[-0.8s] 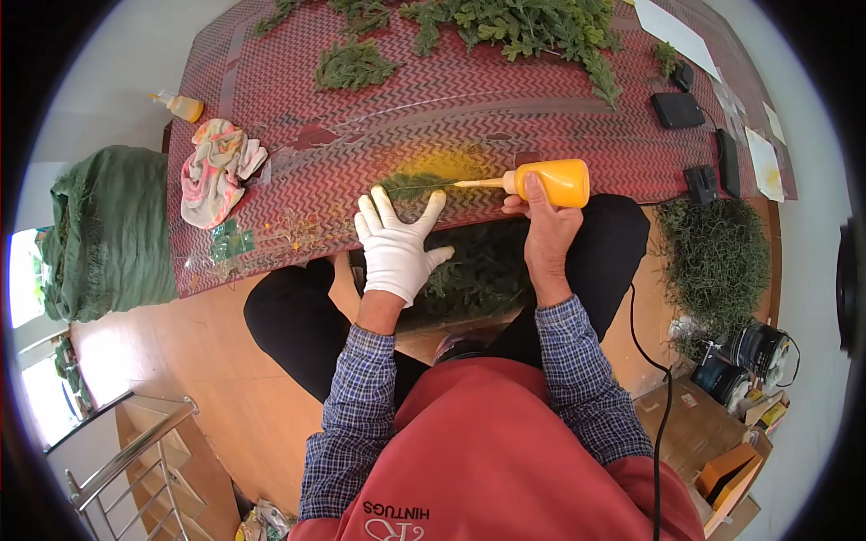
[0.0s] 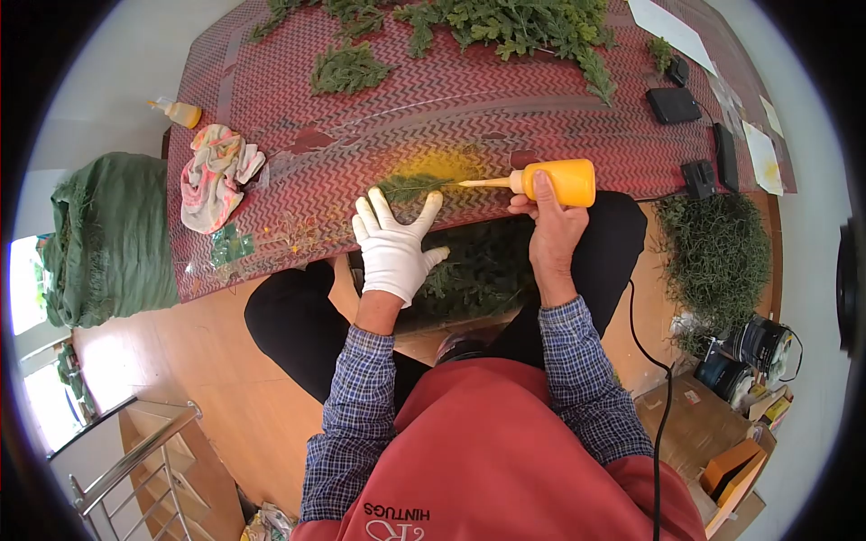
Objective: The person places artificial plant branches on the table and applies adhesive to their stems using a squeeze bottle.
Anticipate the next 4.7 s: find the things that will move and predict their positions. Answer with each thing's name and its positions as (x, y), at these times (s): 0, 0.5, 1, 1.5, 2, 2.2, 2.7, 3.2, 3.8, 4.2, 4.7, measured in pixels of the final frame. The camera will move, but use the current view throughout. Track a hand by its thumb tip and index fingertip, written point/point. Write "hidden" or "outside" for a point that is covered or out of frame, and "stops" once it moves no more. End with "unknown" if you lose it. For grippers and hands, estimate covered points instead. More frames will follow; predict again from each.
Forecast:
yellow squeeze bottle with long nozzle: (553, 183) (554, 179) (608, 127) (614, 119) (614, 113) (611, 111) (602, 114) (601, 115) (600, 116) (601, 117) (594, 118)
green artificial plant sprig: (411, 187) (411, 187) (419, 187) (466, 254) hidden hidden hidden hidden hidden hidden hidden
broad green artificial plant sprig: (350, 72) (350, 72) (350, 72) (350, 72) (354, 62) (356, 66) (433, 178) (418, 174) (431, 176) (449, 191) (440, 194)
narrow green artificial plant sprig: hidden hidden hidden hidden hidden hidden (395, 150) (364, 131) (370, 163) stops
small green artificial plant sprig: hidden hidden hidden hidden hidden (339, 63) (347, 107) stops
right hand: (542, 174)/(534, 171) (544, 170)/(535, 168) (599, 117)/(589, 114) (627, 112)/(608, 105) (626, 104)/(607, 99) (620, 101)/(604, 98) (612, 106)/(594, 100) (610, 104)/(593, 101) (609, 106)/(591, 101) (609, 105)/(594, 104) (601, 107)/(585, 107)

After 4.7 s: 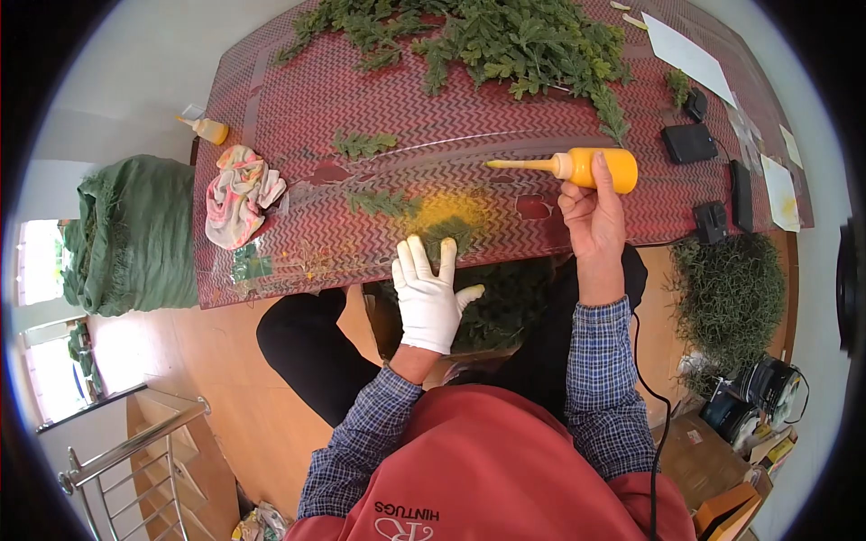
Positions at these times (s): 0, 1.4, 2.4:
yellow squeeze bottle with long nozzle: (595, 169) (569, 191) (535, 206)
left hand: (476, 285)/(448, 237) (458, 293)/(442, 240) (478, 285)/(457, 238)
right hand: (603, 157)/(588, 157) (568, 182)/(552, 183) (519, 203)/(513, 202)

